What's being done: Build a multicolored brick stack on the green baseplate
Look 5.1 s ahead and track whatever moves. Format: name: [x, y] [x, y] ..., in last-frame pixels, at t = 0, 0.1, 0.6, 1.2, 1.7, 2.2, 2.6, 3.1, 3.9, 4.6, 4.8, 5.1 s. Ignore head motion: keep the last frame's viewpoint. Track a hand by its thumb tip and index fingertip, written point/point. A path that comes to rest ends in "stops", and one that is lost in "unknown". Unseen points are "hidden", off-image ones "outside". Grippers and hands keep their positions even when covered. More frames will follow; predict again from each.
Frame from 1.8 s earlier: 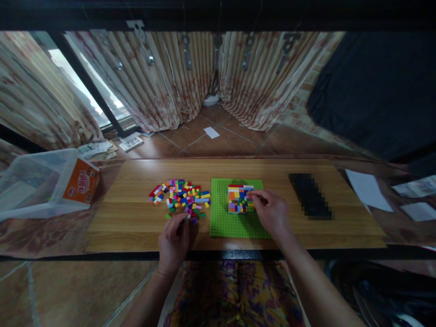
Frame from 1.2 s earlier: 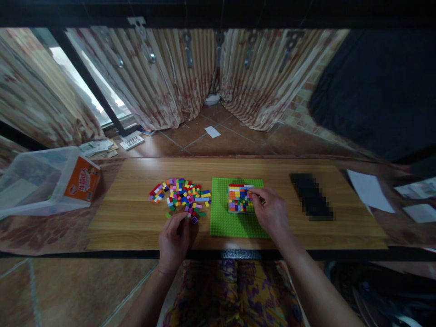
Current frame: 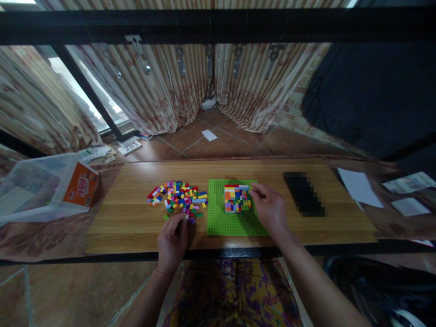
small white and lime brick: [187, 217] [186, 217] [187, 217] [187, 217] [187, 216] [187, 217] [184, 218] [210, 222] [224, 228] [251, 193] [247, 191] [245, 190]
left hand: [187, 222]/[187, 217] [187, 222]/[187, 217] [187, 222]/[187, 217] [187, 222]/[187, 217] [186, 222]/[188, 218] [187, 222]/[188, 217] [184, 223]/[184, 217] [212, 227]/[209, 218] [225, 233]/[221, 228] [191, 223]/[190, 219] stops
right hand: [253, 191]/[248, 186] [251, 191]/[245, 186] [246, 191]/[240, 188] [247, 191]/[243, 187] [245, 190]/[249, 185] [242, 189]/[244, 186] [246, 189]/[247, 186] [227, 219]/[223, 217] [226, 226]/[225, 233] [253, 193]/[250, 195] [249, 191]/[247, 194] [247, 191]/[245, 193]

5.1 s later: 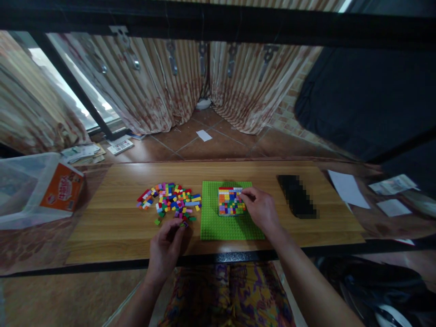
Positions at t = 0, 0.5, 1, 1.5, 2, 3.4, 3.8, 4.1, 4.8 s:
small green brick: hidden [184, 223] [185, 224] [184, 224] [185, 223] [185, 224] [183, 225] [203, 233] [245, 203]
left hand: [183, 228]/[183, 223] [184, 229]/[183, 223] [183, 229]/[183, 223] [183, 228]/[183, 223] [183, 228]/[183, 223] [183, 228]/[183, 223] [184, 229]/[183, 225] [204, 237]/[203, 230] [200, 234]/[201, 229]
right hand: [241, 194]/[240, 196] [247, 196]/[240, 193] [245, 198]/[237, 195] [246, 196]/[242, 193] [245, 195]/[241, 196] [241, 190]/[241, 190] [251, 196]/[247, 198] [220, 233]/[215, 228] [246, 205]/[243, 204]

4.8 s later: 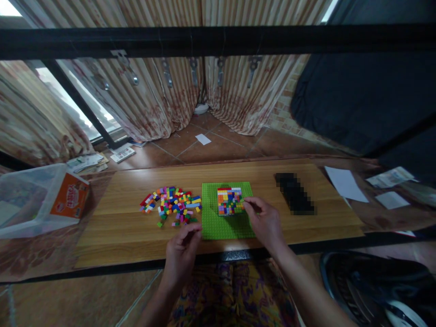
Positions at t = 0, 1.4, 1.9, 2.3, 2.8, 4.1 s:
small green brick: [243, 202] [234, 197] hidden hidden hidden hidden
small teal-green brick: hidden hidden hidden [158, 228] [172, 227] [241, 197]
left hand: [201, 234]/[202, 229] [185, 234]/[187, 229] [184, 234]/[186, 229] [160, 235]/[159, 228] [173, 232]/[174, 228] [194, 232]/[195, 227]
right hand: [244, 204]/[241, 203] [239, 203]/[234, 195] [235, 209]/[235, 197] [230, 212]/[234, 196] [218, 239]/[213, 231] [246, 197]/[242, 200]

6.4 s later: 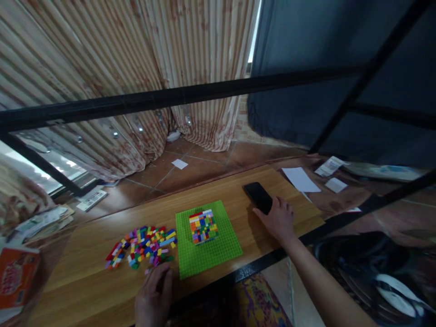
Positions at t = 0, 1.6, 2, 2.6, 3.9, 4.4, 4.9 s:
purple square brick: hidden hidden hidden hidden [157, 269] [161, 269] [217, 221]
right hand: [257, 208]/[273, 198] [267, 206]/[269, 197] [267, 195]/[272, 199] [285, 198]/[283, 200] [160, 277]/[156, 269] [162, 272]/[159, 274] [218, 224]/[217, 220]

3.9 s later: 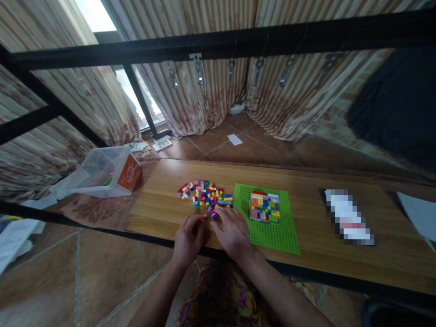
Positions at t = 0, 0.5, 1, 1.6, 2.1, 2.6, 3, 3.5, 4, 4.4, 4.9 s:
purple square brick: [215, 215] [221, 217] [285, 206] [278, 203] stops
left hand: [202, 225]/[204, 219] [203, 224]/[204, 219] [203, 223]/[203, 219] [204, 222]/[204, 218] [204, 223]/[204, 219] [204, 222]/[204, 218] [205, 222]/[205, 219] [212, 219]/[214, 214] [222, 204]/[223, 202] [219, 203]/[223, 204] [221, 206]/[224, 208]
right hand: [215, 222]/[213, 215] [221, 219]/[218, 219] [286, 209]/[283, 205] [278, 206]/[279, 199] [276, 198]/[274, 198] [277, 198]/[273, 201] [295, 213]/[287, 212] [270, 229]/[278, 219] [271, 226]/[276, 219] [275, 225]/[276, 219] [275, 225]/[275, 220]

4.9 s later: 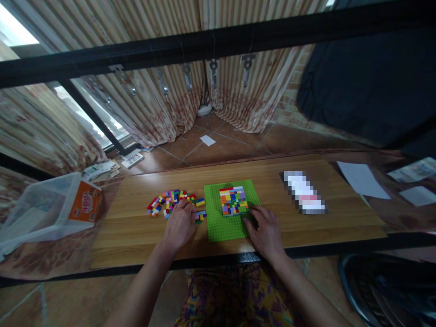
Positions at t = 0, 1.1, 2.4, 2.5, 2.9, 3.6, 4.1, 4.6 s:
long light blue brick: [200, 213] [214, 211] [237, 194] [236, 194] [237, 195] [236, 202] stops
left hand: [194, 214]/[197, 216] [210, 215]/[212, 216] [236, 200]/[238, 202] [236, 200]/[238, 203] [236, 200]/[239, 205] [216, 217]/[218, 204] [184, 234]/[185, 221] [185, 234]/[184, 219]
right hand: [246, 219]/[247, 213] [247, 218]/[247, 213] [255, 203]/[251, 202] [251, 196]/[247, 198] [243, 194]/[242, 198] [266, 200]/[260, 202] [214, 233]/[208, 232] [207, 224]/[202, 218]

